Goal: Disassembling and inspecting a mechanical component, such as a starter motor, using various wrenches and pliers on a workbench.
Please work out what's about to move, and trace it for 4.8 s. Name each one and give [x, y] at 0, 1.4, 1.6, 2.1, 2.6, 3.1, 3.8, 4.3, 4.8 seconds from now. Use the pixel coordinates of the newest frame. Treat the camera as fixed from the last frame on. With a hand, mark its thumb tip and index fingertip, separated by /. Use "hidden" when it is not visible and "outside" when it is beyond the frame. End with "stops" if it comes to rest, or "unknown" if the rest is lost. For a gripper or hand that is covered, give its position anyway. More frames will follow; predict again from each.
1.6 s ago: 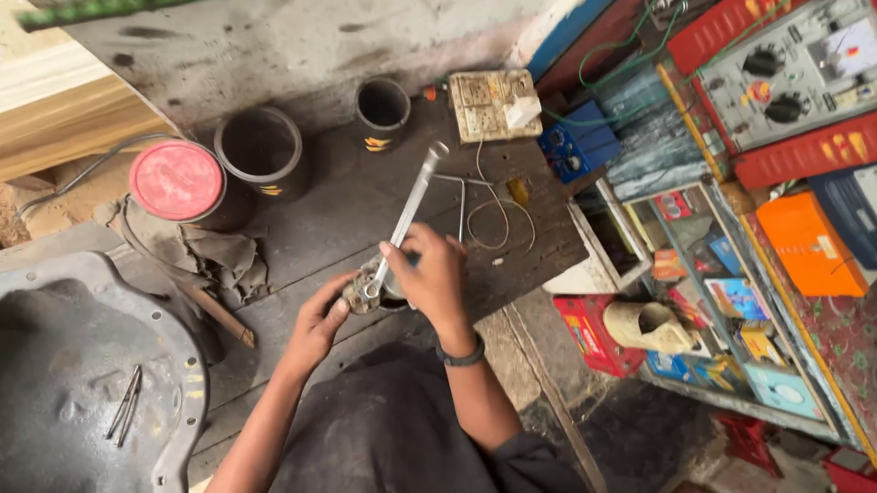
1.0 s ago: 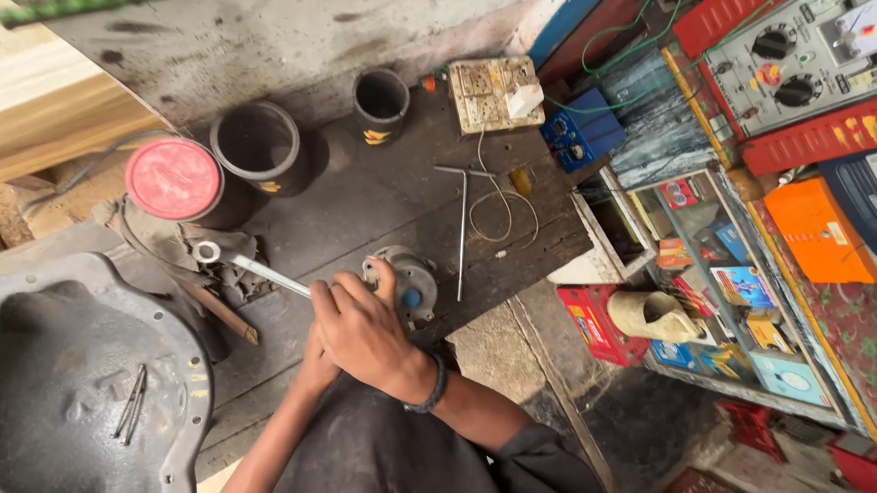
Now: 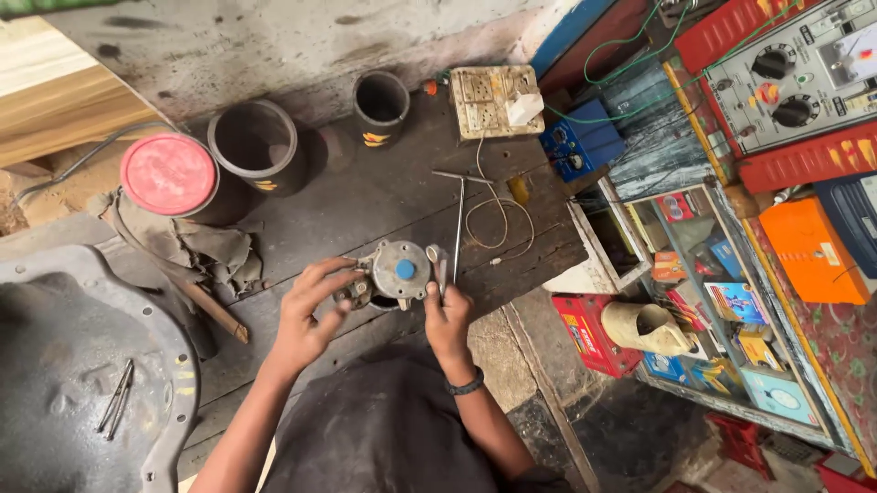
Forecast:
silver offset ring wrench: [441, 281] [443, 258] [439, 259] [442, 252] [446, 216] [434, 196] stops
grey metal starter motor: [391, 275] [401, 284] [393, 286] [396, 281] [406, 277] [414, 272] [422, 265] stops
small blue cap: [406, 270] [411, 276] [407, 278] [414, 274] [419, 275] [424, 269] hidden hidden hidden
left hand: [344, 300]/[358, 275] [379, 293]/[367, 285] [313, 309]/[312, 307] [220, 338]/[190, 331] [378, 300]/[370, 267] [375, 304]/[372, 292] [395, 299]/[390, 279] [384, 296]/[391, 262] [389, 295]/[390, 279]
right hand: [432, 284]/[435, 265] [424, 271]/[417, 247] [421, 274]/[414, 250] [427, 268]/[419, 248] [438, 238]/[440, 220] [441, 239]/[431, 222] [431, 248]/[429, 216] [434, 247]/[440, 206] [434, 243]/[443, 196]

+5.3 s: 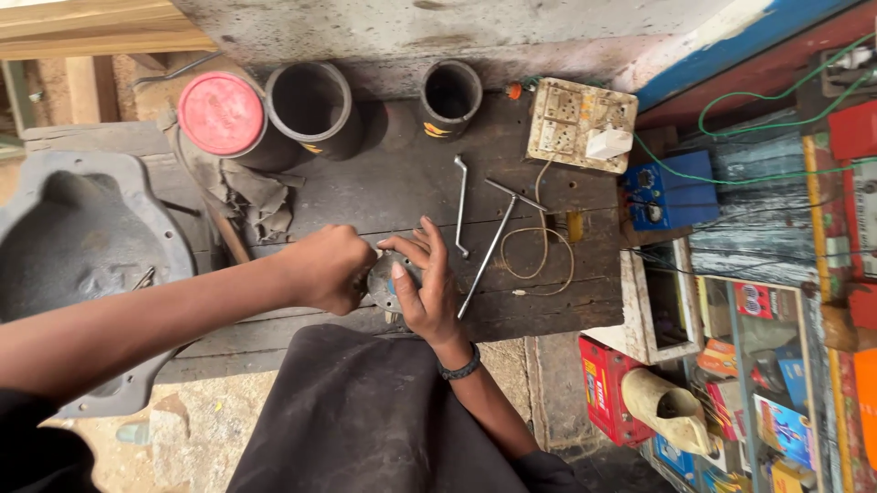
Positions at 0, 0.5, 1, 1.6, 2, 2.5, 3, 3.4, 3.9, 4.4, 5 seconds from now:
grey metal starter motor: [384, 279] [389, 281] [364, 275] [364, 294] [363, 298] [373, 300] [366, 308] [360, 303] [372, 294] [352, 288] [356, 292]
left hand: [353, 290]/[357, 278] [351, 290]/[361, 265] [347, 300]/[331, 265] [342, 299]/[311, 288] [343, 306]/[309, 290] [333, 317]/[318, 306] [331, 311]/[318, 311] [305, 293]/[297, 290] [331, 254]/[319, 260] [306, 252]/[302, 250] [346, 294]/[346, 281]
right hand: [398, 266]/[423, 218] [397, 271]/[424, 223] [385, 265]/[385, 228] [338, 281]/[324, 274] [344, 282]/[331, 278] [347, 283]/[346, 279] [337, 297]/[339, 288] [342, 274]/[344, 280] [359, 249]/[347, 247] [380, 313]/[388, 276] [381, 297]/[365, 277]

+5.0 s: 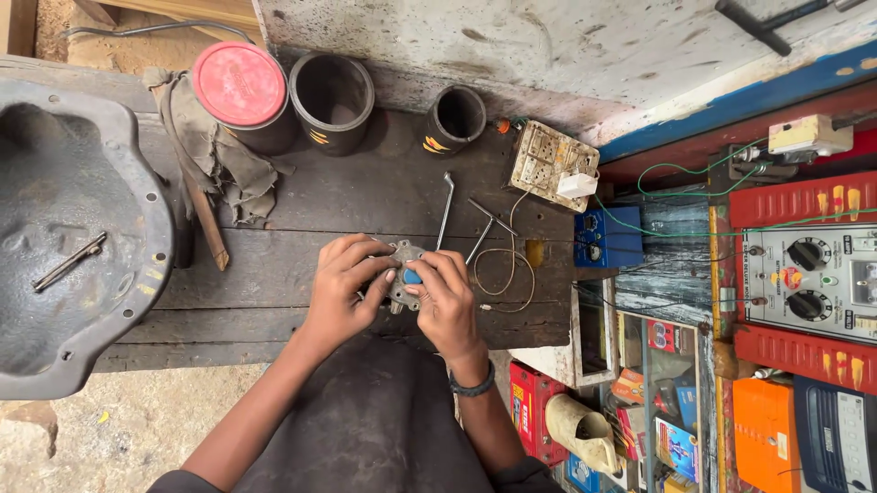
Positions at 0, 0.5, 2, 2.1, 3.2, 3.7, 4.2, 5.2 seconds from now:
grey metal starter motor: [399, 275] [399, 273] [416, 260] [417, 260] hidden hidden hidden hidden
small blue cap: [412, 275] [416, 275] [425, 257] [426, 257] hidden hidden hidden hidden
wooden tool drawer: hidden hidden hidden hidden [340, 372] [338, 371] [341, 384] [345, 391]
left hand: [390, 275]/[394, 262] [399, 288]/[402, 258] [428, 269]/[423, 233] [428, 269]/[424, 229] unknown
right hand: [415, 284]/[411, 261] [419, 286]/[416, 263] [403, 347]/[412, 333] [383, 361]/[386, 346] [334, 434]/[333, 419] [319, 407]/[333, 395] [342, 431]/[340, 412] [348, 461]/[342, 449]

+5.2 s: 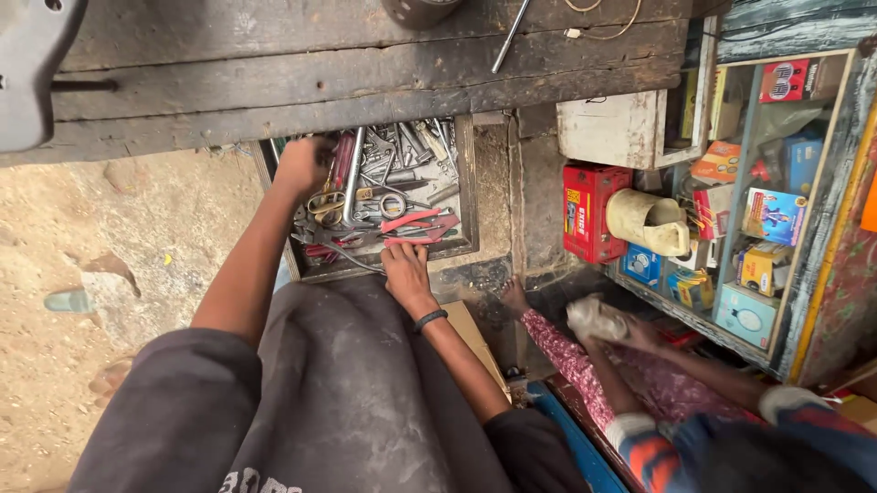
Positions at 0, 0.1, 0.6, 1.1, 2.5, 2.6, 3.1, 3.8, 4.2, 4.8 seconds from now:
yellow-handled screwdriver: hidden hidden [344, 241] [365, 202] outside outside outside outside outside outside
left hand: [323, 167]/[329, 152] [326, 170]/[331, 155] [325, 228]/[330, 217] [346, 181]/[344, 178] outside outside outside outside outside outside
right hand: [392, 269]/[384, 257] [392, 269]/[384, 257] [365, 257]/[368, 227] [373, 211]/[373, 183] outside outside outside outside outside outside

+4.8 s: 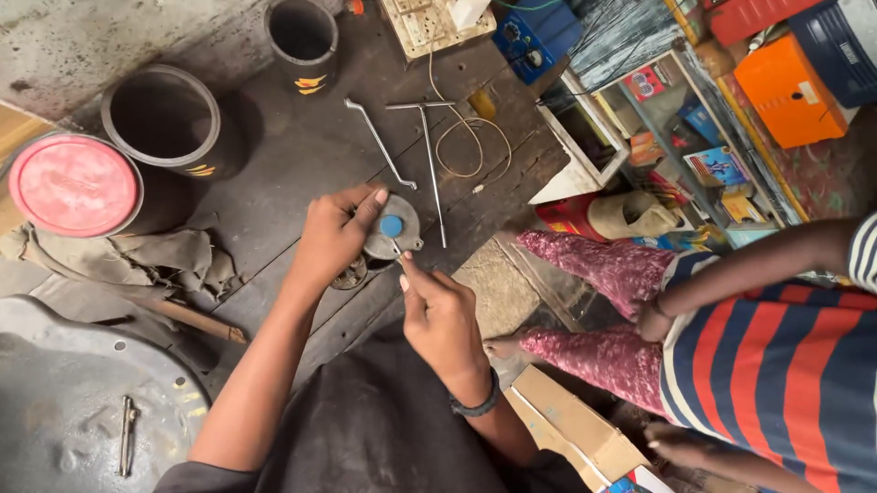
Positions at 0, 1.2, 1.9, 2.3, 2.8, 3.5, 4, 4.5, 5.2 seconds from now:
small blue cap: [392, 225] [409, 175] [409, 175] [359, 140] [308, 105] [155, 392] [173, 408] stops
wooden tool drawer: hidden hidden hidden hidden hidden hidden hidden [440, 295] [418, 335]
yellow-handled screwdriver: [403, 257] [448, 241] hidden hidden hidden hidden [437, 313] [444, 323] [444, 323]
left hand: [382, 195]/[386, 192] [385, 191]/[388, 188] [320, 182]/[328, 179] [293, 138]/[267, 96] [316, 139]/[303, 118] [169, 390]/[146, 403] [244, 424]/[239, 426] [435, 344]/[423, 317] [475, 372]/[455, 351]
right hand: [404, 283]/[403, 254] [429, 277]/[432, 259] [420, 207]/[422, 210] [426, 239]/[429, 237] [431, 220]/[431, 219] [435, 272]/[434, 263] [432, 260]/[431, 236] [691, 339]/[678, 338] [733, 309]/[706, 308]

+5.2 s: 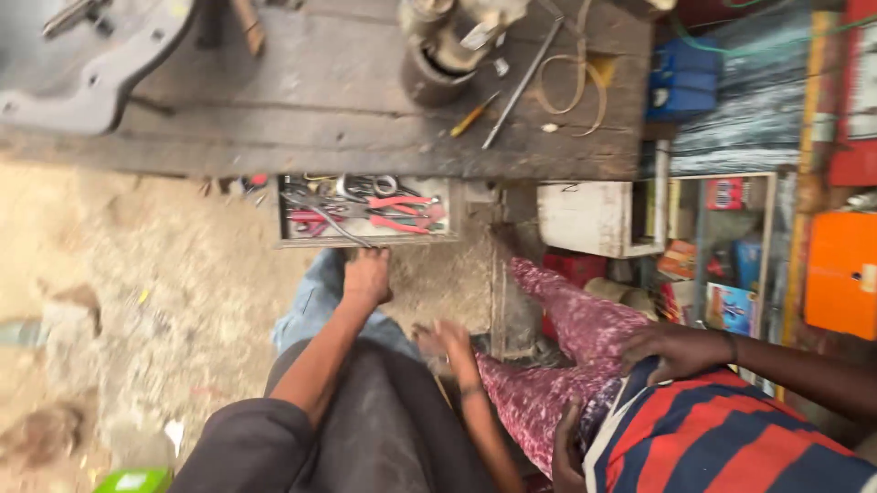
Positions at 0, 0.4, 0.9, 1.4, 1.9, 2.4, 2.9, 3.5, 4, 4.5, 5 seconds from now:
wooden tool drawer: [364, 210] [351, 219] [363, 228] [360, 238] [363, 233] [368, 228] [361, 221] [371, 237] stops
left hand: [378, 284]/[379, 252] [382, 313]/[375, 296] [374, 291]/[365, 278] [360, 312]/[359, 296] [358, 310]/[357, 300] [359, 308]/[361, 293] [295, 304]/[285, 283] [301, 321]/[283, 303] stops
right hand: [645, 386]/[624, 369] [660, 283]/[649, 245] [398, 291]/[391, 285] [399, 299]/[395, 295] [403, 300]/[398, 294] [409, 298]/[408, 314] [384, 280]/[389, 255] [303, 211]/[303, 196] [284, 213]/[291, 188] [293, 233]/[289, 207] [318, 246]/[320, 243]

